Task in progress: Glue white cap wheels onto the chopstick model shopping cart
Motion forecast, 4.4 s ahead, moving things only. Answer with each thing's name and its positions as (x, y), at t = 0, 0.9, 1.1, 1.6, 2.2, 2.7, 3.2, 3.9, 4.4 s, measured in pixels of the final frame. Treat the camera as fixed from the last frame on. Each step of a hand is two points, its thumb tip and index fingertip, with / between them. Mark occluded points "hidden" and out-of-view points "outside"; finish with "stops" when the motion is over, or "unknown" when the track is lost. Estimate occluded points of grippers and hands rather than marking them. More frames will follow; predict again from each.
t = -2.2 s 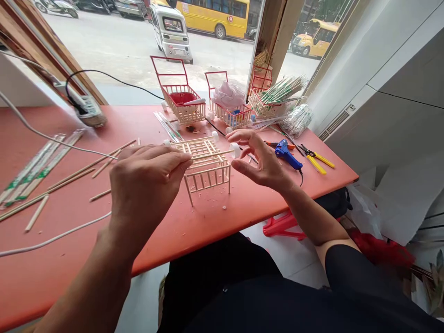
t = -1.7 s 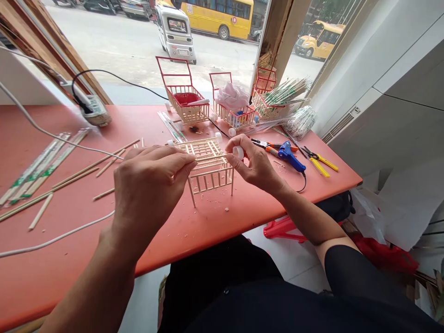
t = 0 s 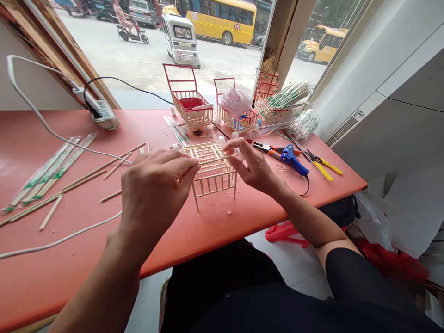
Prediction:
short thin wooden stick piece: hidden hidden hidden (255, 165) (255, 165) (256, 164) (253, 142) (226, 156) (225, 156)
right hand: (228, 158)/(224, 153) (232, 162)/(228, 152) (254, 141)/(241, 138) (260, 147)/(259, 151) (261, 156)/(260, 155) (259, 156)/(257, 154) (255, 140)/(256, 140) (231, 151)/(234, 158) (229, 150)/(232, 158)

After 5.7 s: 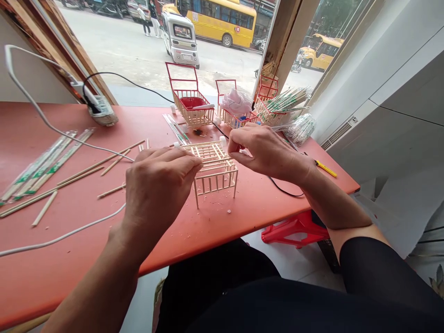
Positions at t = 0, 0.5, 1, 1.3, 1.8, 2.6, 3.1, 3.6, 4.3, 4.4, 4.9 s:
short thin wooden stick piece: (228, 155) (230, 159) (229, 168) (235, 150) (232, 151) (229, 155) (227, 154) (231, 153) (227, 151) (228, 150) (257, 150)
right hand: (234, 149)/(233, 156) (241, 148)/(236, 159) (232, 159)/(238, 167) (236, 146)/(241, 147) (232, 155)/(237, 149) (229, 162)/(233, 155) (227, 160)/(231, 154) (231, 156)/(236, 151) (225, 155)/(229, 149) (225, 150)/(229, 146) (254, 149)/(260, 149)

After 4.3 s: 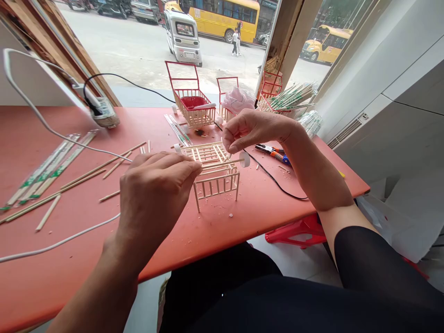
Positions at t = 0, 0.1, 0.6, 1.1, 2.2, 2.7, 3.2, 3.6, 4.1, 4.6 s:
short thin wooden stick piece: (228, 154) (229, 153) (260, 151) (298, 159) hidden hidden hidden hidden hidden hidden
right hand: (225, 158)/(231, 151) (226, 153)/(230, 148) (256, 150)/(263, 150) (296, 154)/(299, 158) (254, 174)/(252, 147) (236, 168)/(235, 155) (236, 167)/(234, 154) (236, 166)/(233, 154) (234, 169)/(227, 154) (233, 166)/(224, 154)

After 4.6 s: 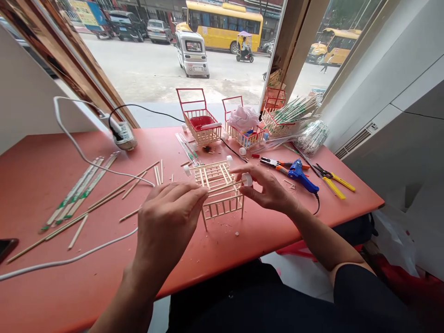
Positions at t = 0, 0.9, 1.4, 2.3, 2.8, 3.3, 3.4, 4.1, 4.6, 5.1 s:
left hand: (202, 190)/(208, 195) (201, 191)/(210, 194) (198, 191)/(208, 181) (223, 185)/(226, 186) (223, 182)/(227, 188) (223, 183)/(228, 186) (221, 183)/(228, 179) (214, 180)/(223, 179) (177, 192)/(179, 178) (149, 196)/(161, 188)
right hand: (237, 188)/(229, 176) (242, 188)/(235, 176) (241, 187)/(236, 176) (242, 189)/(233, 175) (241, 189)/(232, 175) (240, 190)/(232, 175) (240, 190)/(232, 174) (239, 195)/(233, 173) (236, 200)/(234, 171) (247, 193)/(238, 166)

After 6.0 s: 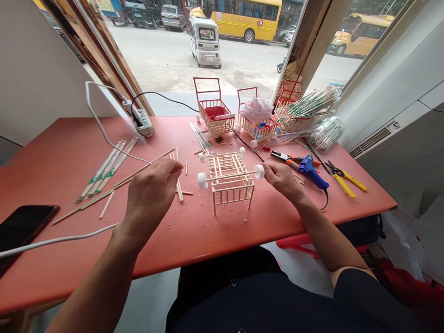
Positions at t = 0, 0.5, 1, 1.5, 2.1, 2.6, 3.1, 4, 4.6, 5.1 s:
unpainted chopstick cart with white cap wheels: (229, 179) (229, 179) (221, 170) (221, 170) (225, 170) stops
left hand: (179, 170)/(182, 173) (207, 203)/(207, 197) (215, 193)/(205, 193) (207, 195)/(195, 179) (229, 169)/(232, 164) (227, 166)/(228, 169) (229, 162)/(231, 169) stops
right hand: (257, 163)/(262, 179) (249, 197)/(251, 191) (243, 187)/(241, 188) (246, 177)/(241, 176) (264, 164)/(255, 153) (256, 174)/(258, 154) (249, 174)/(250, 157) (250, 176)/(245, 158) stops

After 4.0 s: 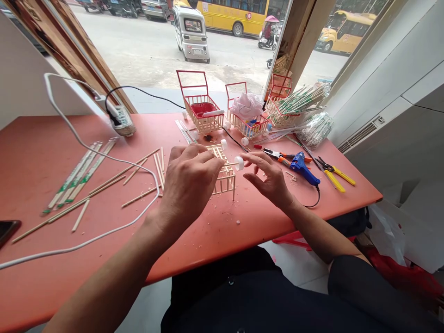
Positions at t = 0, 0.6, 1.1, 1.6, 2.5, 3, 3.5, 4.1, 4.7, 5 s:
left hand: (218, 161)/(222, 172) (218, 161)/(222, 172) (218, 160)/(221, 170) (218, 160)/(220, 170) (218, 159)/(220, 170) (218, 161)/(222, 172) (192, 147)/(201, 149) (192, 164)/(198, 171) (192, 163)/(200, 176) (206, 164)/(212, 165)

